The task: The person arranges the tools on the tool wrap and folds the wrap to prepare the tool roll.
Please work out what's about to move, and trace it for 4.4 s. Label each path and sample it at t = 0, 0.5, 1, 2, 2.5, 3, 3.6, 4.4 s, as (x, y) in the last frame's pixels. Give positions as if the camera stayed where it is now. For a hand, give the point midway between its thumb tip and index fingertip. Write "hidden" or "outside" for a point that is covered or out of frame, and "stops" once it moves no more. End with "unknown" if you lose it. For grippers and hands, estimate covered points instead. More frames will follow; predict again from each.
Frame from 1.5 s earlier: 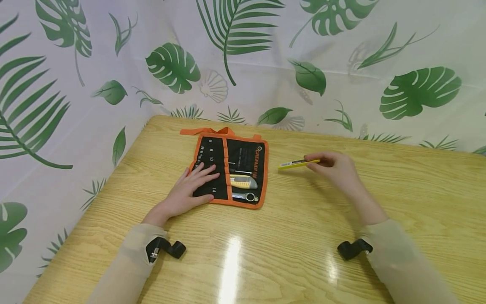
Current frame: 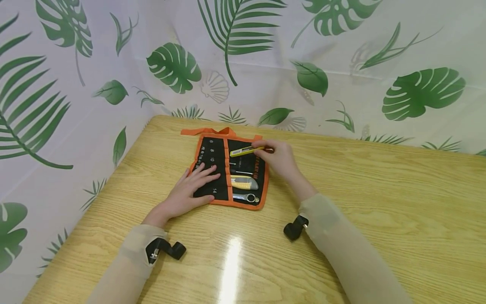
slim yellow utility knife: (247, 150) (245, 149) (246, 151) (243, 153) (240, 154) (241, 154) (238, 154) (233, 154)
right hand: (260, 149) (258, 147) (260, 150) (251, 153) (249, 154) (256, 153) (251, 153) (243, 152)

